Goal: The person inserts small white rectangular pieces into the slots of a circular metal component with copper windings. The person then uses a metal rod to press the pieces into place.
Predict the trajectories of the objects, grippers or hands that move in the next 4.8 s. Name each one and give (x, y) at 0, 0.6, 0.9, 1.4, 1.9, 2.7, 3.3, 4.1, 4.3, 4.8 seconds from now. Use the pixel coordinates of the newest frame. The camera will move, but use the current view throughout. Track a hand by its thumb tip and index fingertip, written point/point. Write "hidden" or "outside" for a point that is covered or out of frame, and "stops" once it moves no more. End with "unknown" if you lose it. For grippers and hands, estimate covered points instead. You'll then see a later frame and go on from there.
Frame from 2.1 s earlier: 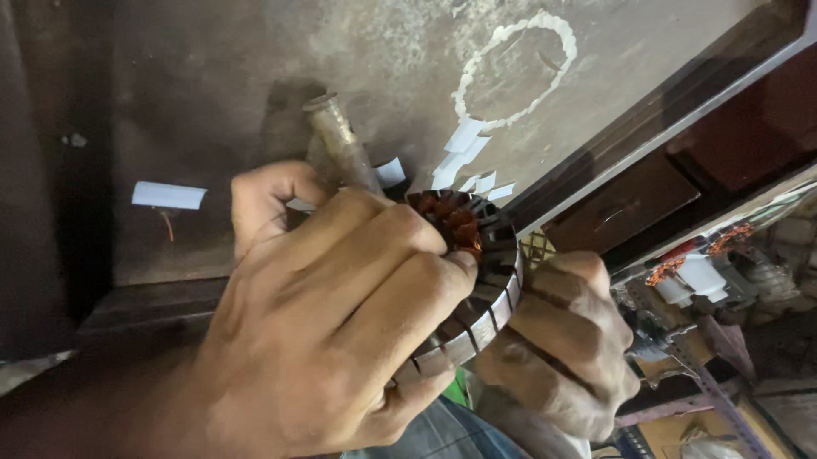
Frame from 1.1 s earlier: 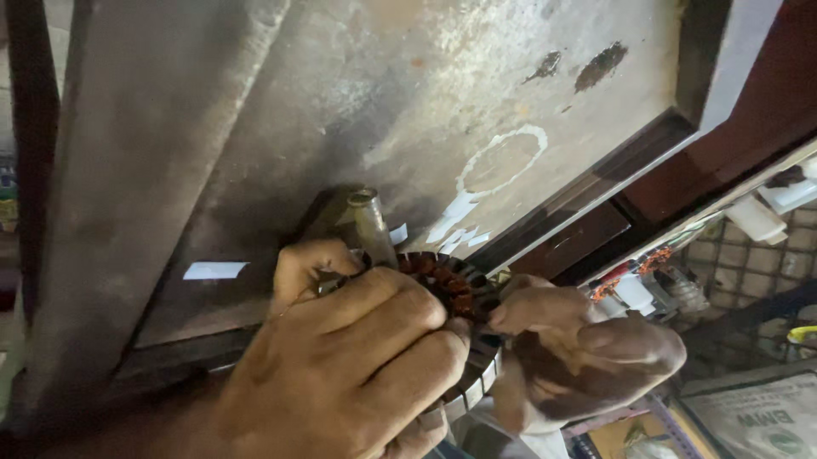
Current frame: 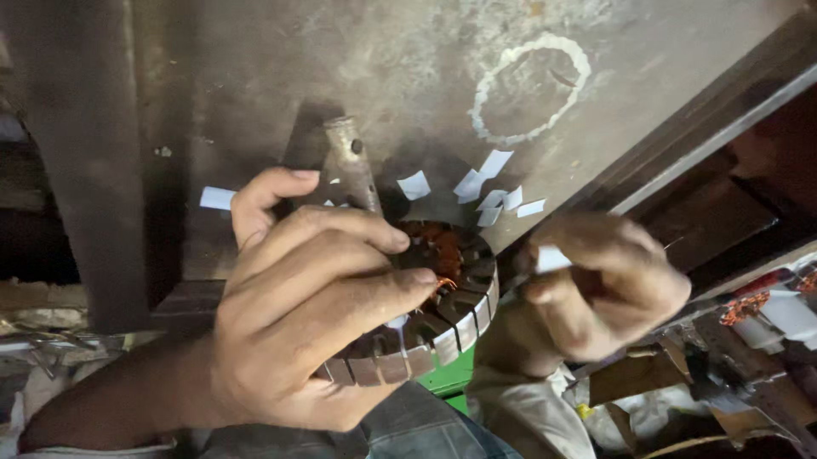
round slotted metal stator with copper windings and shaft: (402, 300) (407, 301) (409, 298) (423, 290) (421, 291) (417, 286) (410, 299) (414, 298) (417, 295) (424, 295)
small white insulation piece: (551, 260) (489, 361) hidden hidden hidden hidden hidden hidden hidden hidden
small white insulation piece: (495, 163) (495, 163) (495, 163) (495, 163) (495, 163) (495, 163) (489, 177) (544, 343) (502, 349) hidden
left hand: (440, 346)/(424, 290) (433, 366)/(422, 302) (448, 363)/(427, 314) (476, 359)/(456, 300) (434, 376)/(445, 299) (452, 359)/(443, 312) (457, 296)/(463, 279) (426, 355)/(421, 299) (447, 349)/(431, 303) (471, 351)/(438, 308)
right hand: (541, 274)/(559, 249) (480, 367)/(512, 362) (478, 381)/(501, 370) (465, 372)/(489, 358) (473, 385)/(506, 364) (547, 360)/(568, 358) (495, 187)/(507, 179) (523, 343)/(558, 343) (489, 369)/(529, 357) (478, 358)/(513, 362)

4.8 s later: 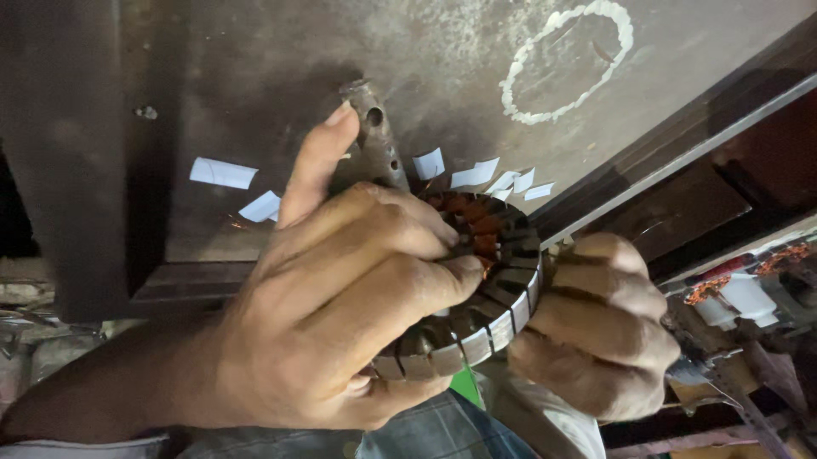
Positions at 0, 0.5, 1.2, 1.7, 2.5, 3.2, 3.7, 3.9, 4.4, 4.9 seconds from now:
round slotted metal stator with copper windings and shaft: (443, 280) (450, 277) (446, 269) (435, 271) (426, 278) (419, 279) (424, 279) (428, 278) (444, 275) (447, 273)
small white insulation piece: (503, 182) (503, 182) (503, 182) (503, 182) (547, 243) (515, 289) (484, 333) (490, 334) hidden hidden
left hand: (491, 338)/(461, 295) (472, 322)/(474, 282) (488, 333)/(486, 286) (468, 319)/(463, 281) (451, 301)/(461, 252) (429, 330)/(438, 278) (441, 332)/(449, 278) (446, 343)/(453, 280) (475, 332)/(483, 269) (471, 340)/(477, 274)
right hand: (491, 344)/(529, 349) (491, 357)/(518, 354) (551, 299)/(669, 291) (604, 280)/(674, 259) (552, 251)/(556, 247) (440, 324)/(470, 307) (480, 365)/(506, 343) (466, 338)/(499, 329) (479, 348)/(506, 339) (481, 339)/(507, 341)

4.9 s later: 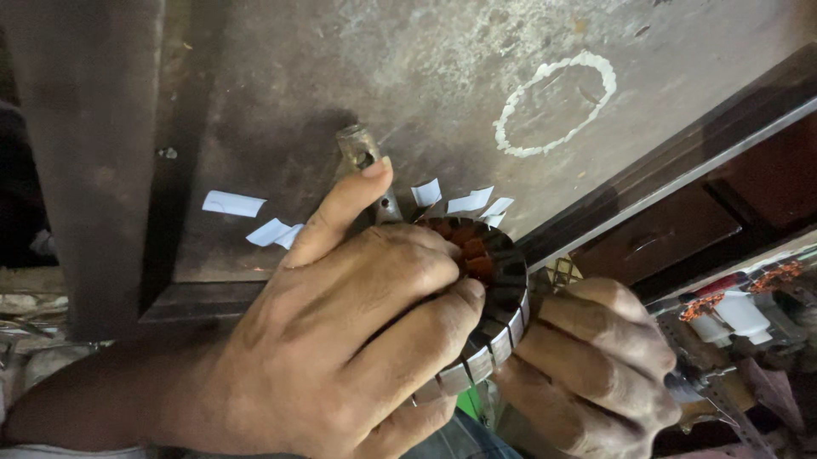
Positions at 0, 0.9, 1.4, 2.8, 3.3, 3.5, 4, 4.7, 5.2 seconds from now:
round slotted metal stator with copper windings and shaft: (440, 303) (431, 297) (428, 295) (422, 309) (419, 310) (420, 309) (432, 304) (426, 300) (422, 298)
small white insulation piece: (499, 207) (499, 207) (499, 207) (553, 260) (492, 344) hidden hidden hidden hidden
left hand: (463, 367)/(468, 305) (457, 382)/(473, 300) (473, 349)/(463, 312) (434, 358)/(439, 296) (444, 363)/(440, 310) (452, 369)/(444, 317) (465, 375)/(461, 310) (458, 371)/(464, 308) (461, 356)/(455, 319)
right hand: (474, 364)/(498, 367) (506, 341)/(601, 351) (524, 326)/(589, 340) (568, 246)/(568, 248) (481, 355)/(513, 347) (486, 371)/(508, 362) (458, 358)/(491, 366) (496, 334)/(601, 320) (484, 389)/(508, 364)

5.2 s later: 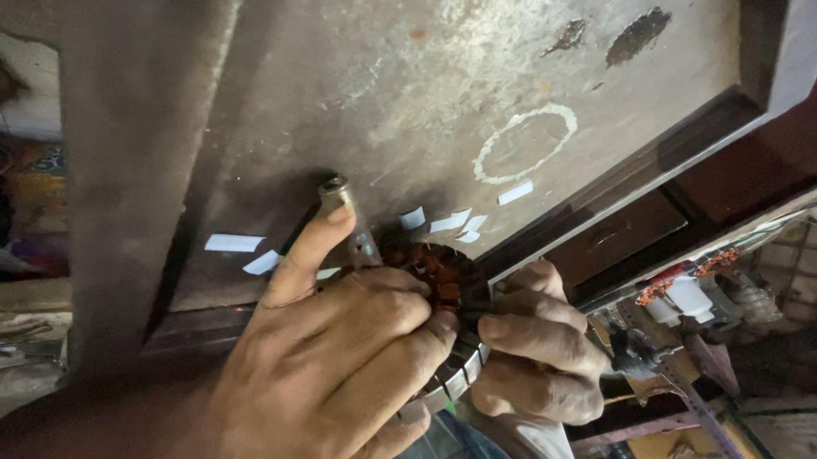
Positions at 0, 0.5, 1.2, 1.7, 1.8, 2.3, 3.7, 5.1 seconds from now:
left hand: (444, 371)/(439, 341) (445, 380)/(437, 337) (441, 384)/(429, 338) (432, 384)/(431, 338) (426, 383)/(428, 341) (431, 394)/(427, 336) (418, 356)/(415, 312) (442, 385)/(432, 334)
right hand: (464, 395)/(484, 372) (450, 374)/(483, 364) (418, 373)/(464, 340) (481, 376)/(554, 345) (490, 383)/(548, 349) (444, 374)/(519, 371) (497, 309)/(493, 310) (446, 369)/(472, 365)

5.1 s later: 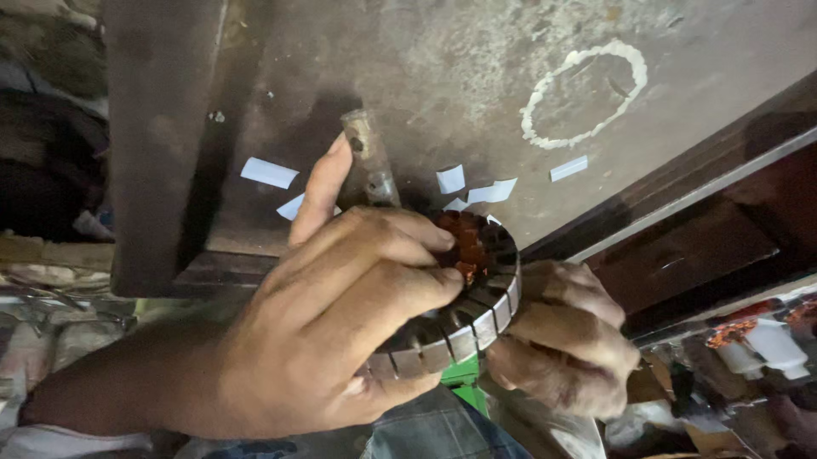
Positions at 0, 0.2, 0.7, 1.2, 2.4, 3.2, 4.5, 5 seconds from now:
round slotted metal stator with copper windings and shaft: (428, 291) (434, 290) (429, 286) (418, 278) (424, 287) (430, 285) (445, 289) (443, 286)
left hand: (460, 362)/(450, 293) (464, 369)/(452, 294) (446, 364)/(459, 284) (454, 357)/(455, 287) (458, 365)/(462, 291) (437, 341)/(464, 267) (464, 354)/(490, 262) (474, 345)/(483, 259)
right hand: (470, 353)/(499, 350) (470, 380)/(488, 358) (446, 378)/(477, 355) (504, 369)/(583, 359) (482, 346)/(531, 340) (459, 286)/(486, 299) (472, 302)/(516, 294) (474, 311)/(517, 293)

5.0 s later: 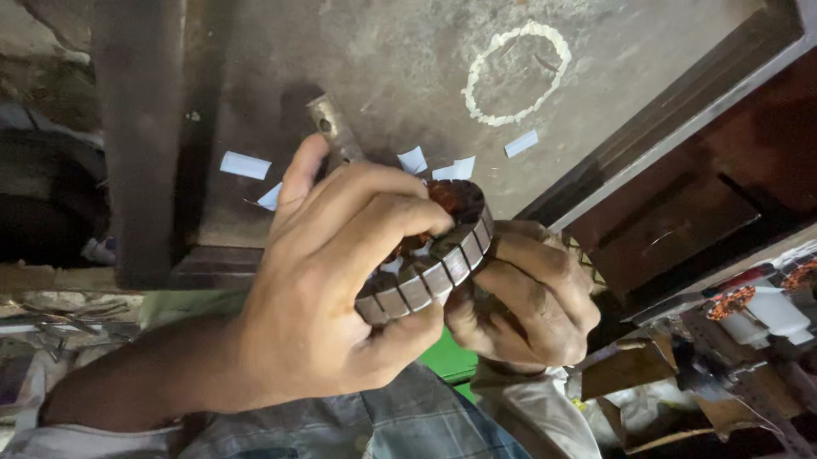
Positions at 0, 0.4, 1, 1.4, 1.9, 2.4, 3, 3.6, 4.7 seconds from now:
round slotted metal stator with copper windings and shaft: (408, 249) (408, 250) (412, 250) (402, 266) (360, 247) (360, 244) (376, 236) (388, 232) (378, 247)
small white insulation piece: hidden hidden hidden (540, 331) (482, 360) (452, 296) hidden hidden hidden
left hand: (442, 300)/(439, 220) (438, 309)/(436, 231) (426, 310)/(433, 234) (431, 328)/(437, 276) (403, 324)/(355, 243) (367, 317)/(365, 221) (406, 303)/(401, 212) (442, 284)/(424, 212) (432, 304)/(424, 277)
right hand: (444, 275)/(481, 257) (447, 256)/(471, 249) (440, 283)/(478, 267) (518, 327)/(532, 312) (469, 348)/(493, 349) (436, 328)/(471, 302) (453, 314)/(494, 295) (419, 331)/(448, 322) (455, 302)/(569, 285)

